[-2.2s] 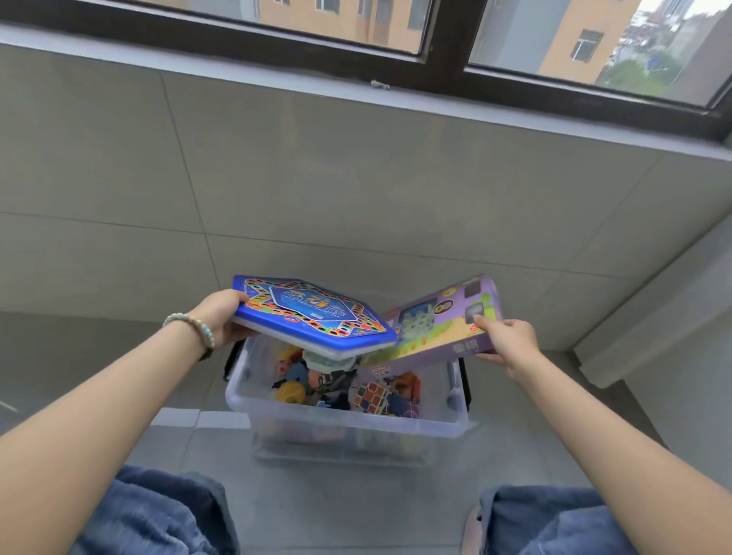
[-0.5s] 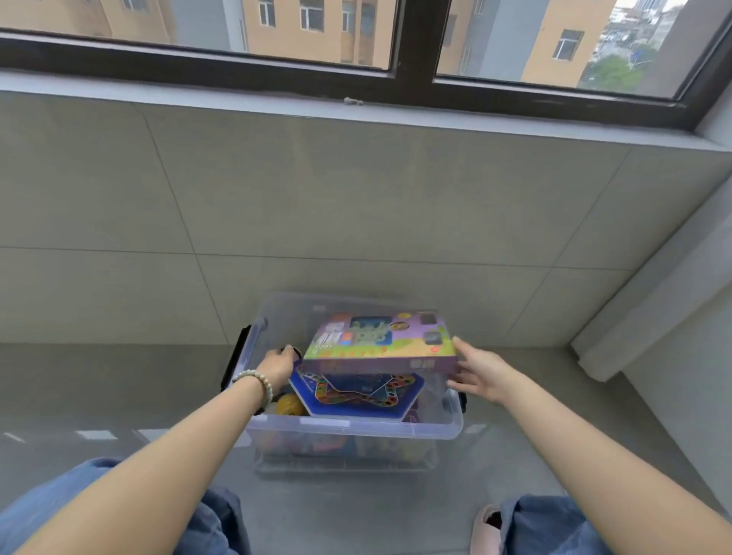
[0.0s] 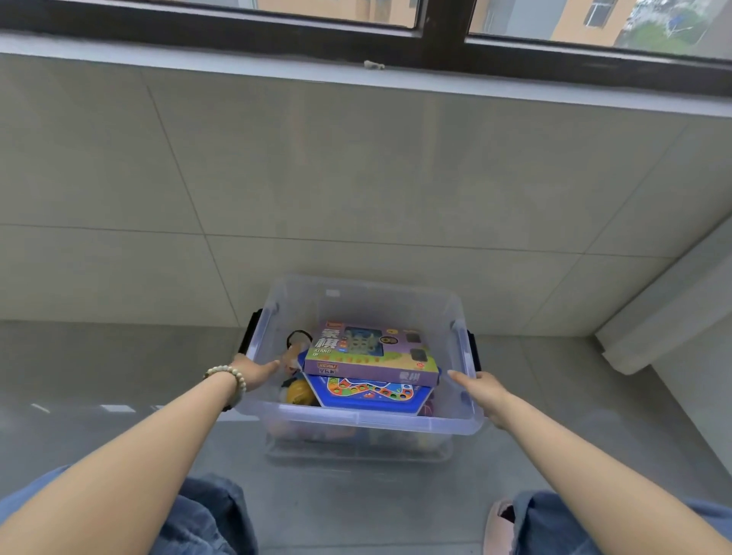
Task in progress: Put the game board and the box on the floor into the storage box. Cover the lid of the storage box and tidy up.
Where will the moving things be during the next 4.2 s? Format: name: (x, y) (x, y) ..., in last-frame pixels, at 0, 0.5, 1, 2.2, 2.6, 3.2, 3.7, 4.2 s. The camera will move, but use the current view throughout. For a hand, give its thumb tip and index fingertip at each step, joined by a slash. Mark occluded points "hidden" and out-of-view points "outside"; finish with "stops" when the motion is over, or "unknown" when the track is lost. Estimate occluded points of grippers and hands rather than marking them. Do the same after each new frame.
blue hexagonal game board: (366, 387) (377, 389) (521, 448) (576, 521) stops
purple game box: (371, 349) (382, 354) (535, 408) (584, 480) stops
clear plastic storage box: (360, 372) (372, 374) (522, 425) (556, 491) (593, 483) stops
clear lid with black handle: (359, 451) (359, 451) (359, 451) (359, 451) (359, 451) (359, 451) (304, 333) (240, 303)
left hand: (277, 361)/(241, 361) (279, 344)/(261, 354) (412, 364)/(394, 383) (513, 440)/(484, 427) (364, 408)/(338, 391) (302, 414)/(260, 403) (292, 410)/(252, 409) (242, 314)/(231, 328)
right hand: (447, 371)/(462, 380) (461, 365)/(488, 390) (682, 466)/(685, 505) outside (454, 399)/(468, 383) (415, 411)/(455, 415) (413, 413)/(441, 430) (427, 322)/(431, 335)

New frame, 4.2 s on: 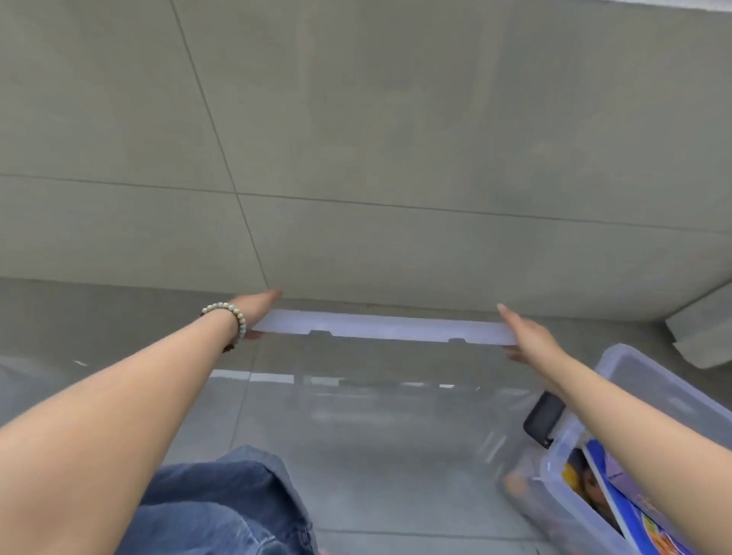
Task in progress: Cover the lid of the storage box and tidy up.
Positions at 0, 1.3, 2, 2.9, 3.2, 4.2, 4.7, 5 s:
blue hexagonal game board: (640, 515) (640, 515) (640, 515) (640, 515) (640, 515) (605, 532) (661, 395) (640, 391)
purple game box: (635, 483) (635, 483) (635, 483) (635, 483) (635, 483) (626, 494) (659, 357) (632, 356)
clear plastic storage box: (629, 463) (629, 463) (629, 463) (629, 463) (629, 463) (556, 487) (598, 381) (581, 377)
clear lid with black handle: (383, 327) outside outside outside outside outside outside (711, 331)
left hand: (281, 288)/(268, 302) (712, 271)/(653, 302) (621, 406)/(605, 388) (543, 458)/(480, 401) (546, 456)/(488, 422) (628, 433)/(524, 403) (660, 310)/(615, 324) (640, 320)/(609, 334)
right hand: (497, 307)/(496, 320) outside outside outside outside outside outside outside

